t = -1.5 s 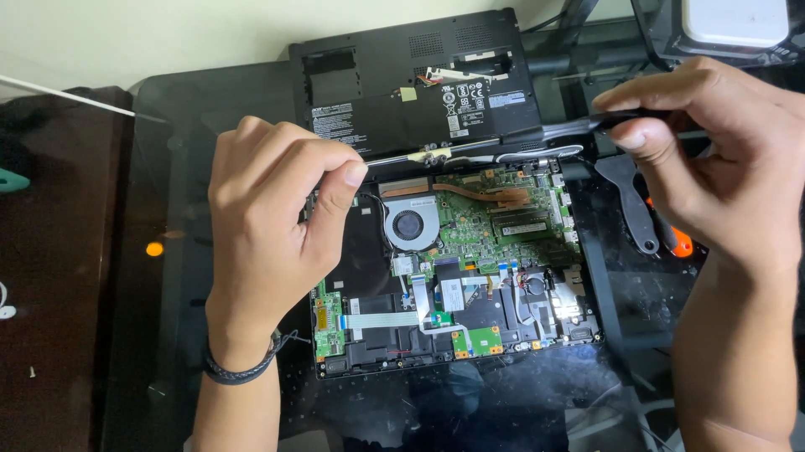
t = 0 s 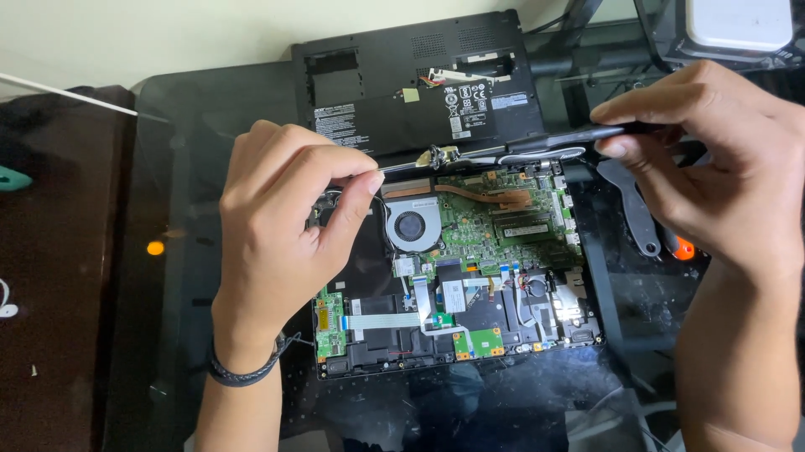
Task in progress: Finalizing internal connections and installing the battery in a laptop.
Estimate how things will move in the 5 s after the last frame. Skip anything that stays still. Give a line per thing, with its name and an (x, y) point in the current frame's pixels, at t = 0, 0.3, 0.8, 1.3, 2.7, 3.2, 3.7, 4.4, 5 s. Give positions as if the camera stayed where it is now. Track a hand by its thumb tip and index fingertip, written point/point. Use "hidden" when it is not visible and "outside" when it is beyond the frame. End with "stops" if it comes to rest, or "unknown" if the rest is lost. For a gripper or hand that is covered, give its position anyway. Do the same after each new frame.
right hand: (598, 138)/(604, 113) (600, 134)/(600, 119) (617, 137)/(596, 128) (620, 133)/(593, 131) (605, 137)/(588, 131) (602, 141)/(589, 131) (581, 149)/(580, 133) (568, 154)/(581, 133) (575, 151)/(590, 136)

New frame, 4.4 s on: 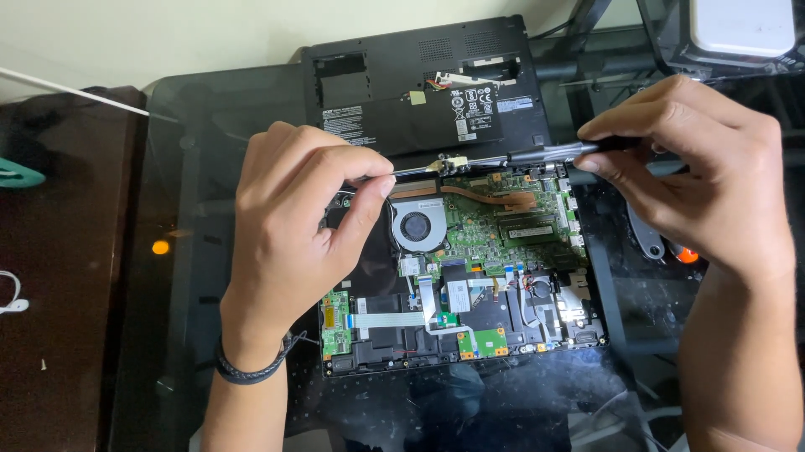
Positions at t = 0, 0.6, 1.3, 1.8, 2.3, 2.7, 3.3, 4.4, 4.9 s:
black precision screwdriver with blue cap: (535, 156) (536, 158) (540, 162) (541, 163) (543, 164) (545, 165) (538, 155) (536, 167) (522, 177)
left hand: (379, 168)/(383, 178) (381, 167)/(385, 182) (383, 168)/(384, 188) (383, 167)/(384, 190) (384, 167)/(389, 191) (387, 169)/(392, 193) (381, 172)/(378, 187) (448, 213)/(444, 165) (429, 192)/(435, 192)
right hand: (574, 155)/(587, 135) (581, 153)/(595, 138) (586, 151)/(603, 153) (589, 148)/(605, 154) (591, 144)/(609, 158) (596, 143)/(612, 154) (594, 159)/(594, 127) (598, 159)/(592, 149) (575, 172)/(580, 160)

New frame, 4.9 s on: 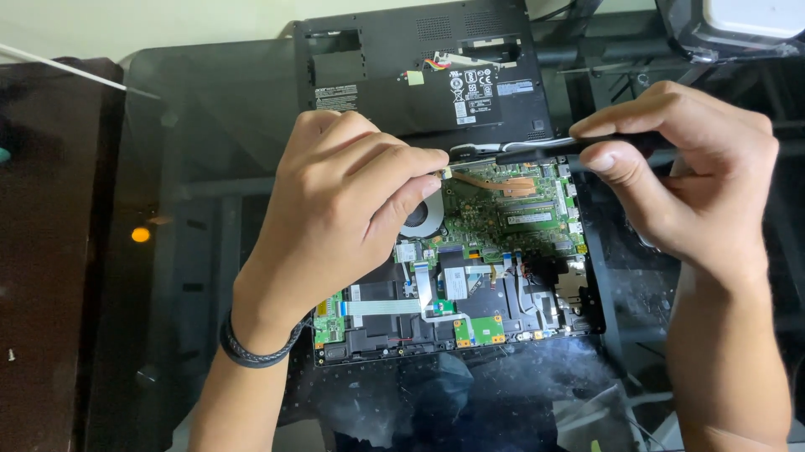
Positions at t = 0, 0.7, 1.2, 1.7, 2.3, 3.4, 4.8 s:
black precision screwdriver with blue cap: (531, 154) (551, 153) (548, 147) (547, 148) (537, 151) (583, 99) (579, 109)
left hand: (433, 169)/(439, 169) (441, 191)/(445, 188) (433, 177)/(435, 178) (437, 179)/(445, 182) (435, 170)/(441, 189) (381, 124)/(377, 121) (372, 117)/(380, 130)
right hand: (586, 150)/(590, 140) (650, 126)/(663, 112) (642, 132)/(663, 124) (638, 127)/(653, 113) (627, 127)/(643, 116) (710, 92)/(710, 79) (725, 101)/(690, 91)

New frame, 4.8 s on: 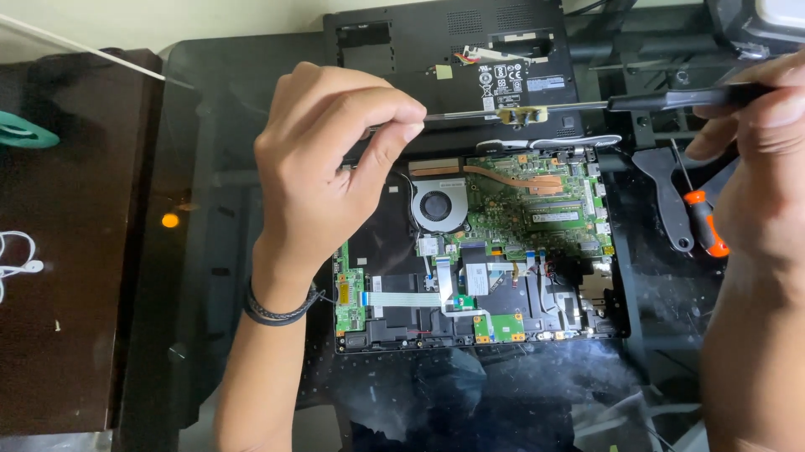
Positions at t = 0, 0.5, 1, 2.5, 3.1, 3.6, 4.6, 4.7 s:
black precision screwdriver with blue cap: (616, 104) (614, 102) (613, 100) (624, 95) (645, 90) (654, 89) (628, 89) (623, 95)
left hand: (406, 108)/(414, 121) (393, 106)/(394, 115) (405, 116)/(400, 101) (401, 118)/(396, 107) (411, 123)/(402, 110) (405, 123)/(400, 111) (386, 112)/(334, 173) (415, 134)/(350, 187)
right hand: (774, 99)/(735, 88) (772, 100)/(747, 82) (772, 98)/(743, 86) (792, 93)/(758, 73) outside/(783, 75) outside/(782, 85) (788, 69)/(765, 57) (786, 68)/(762, 54)

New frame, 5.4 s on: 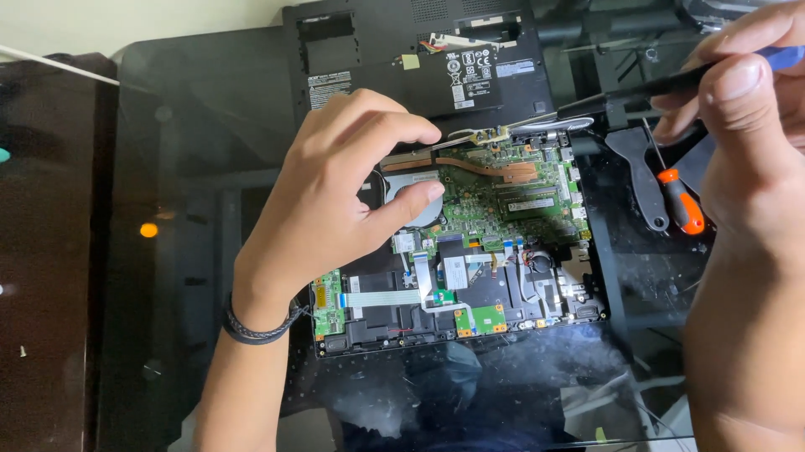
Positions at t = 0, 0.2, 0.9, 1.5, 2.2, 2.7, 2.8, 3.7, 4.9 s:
black precision screwdriver with blue cap: (609, 100) (609, 106) (657, 101) (670, 98) (711, 140) (705, 123) (711, 122) (697, 132) (695, 133)
left hand: (434, 179)/(430, 146) (437, 180)/(438, 154) (392, 182)/(386, 148) (359, 206)/(341, 168) (360, 206)/(340, 172) (359, 206)/(339, 169) (360, 206)/(339, 171) stops
right hand: (727, 60)/(711, 51) (728, 64)/(702, 60) (717, 56)/(712, 53) (723, 70)/(710, 68) (763, 103)/(753, 103) (792, 85)/(778, 84) (802, 83)/(791, 81) (777, 99)/(778, 87) (776, 101)/(764, 99)

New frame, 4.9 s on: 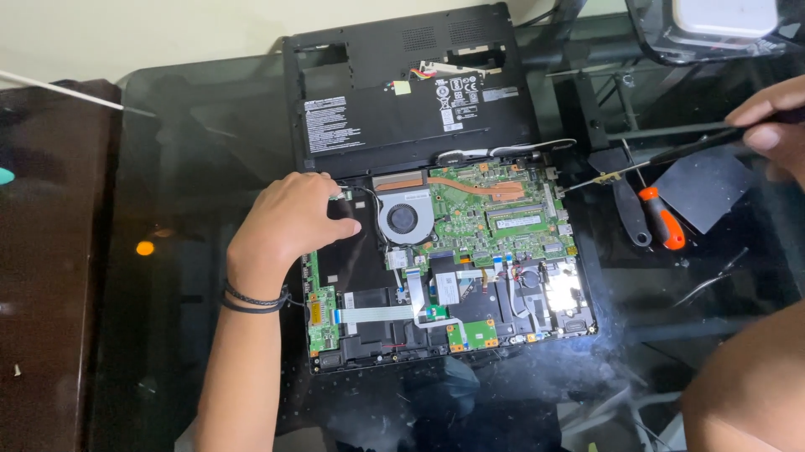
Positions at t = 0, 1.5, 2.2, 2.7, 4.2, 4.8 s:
black precision screwdriver with blue cap: (673, 154) (627, 151) (546, 154) (517, 167) (524, 173) (526, 165)
left hand: (352, 223)/(335, 198) (377, 207)/(367, 167) (397, 197)/(408, 186) (464, 212)/(458, 194) (474, 233)/(467, 218) (459, 205)/(457, 209)
right hand: (745, 125)/(734, 123) (704, 134)/(695, 114) (652, 131)/(653, 113) (582, 151)/(585, 142) (589, 145)/(582, 134) (589, 140)/(584, 127)

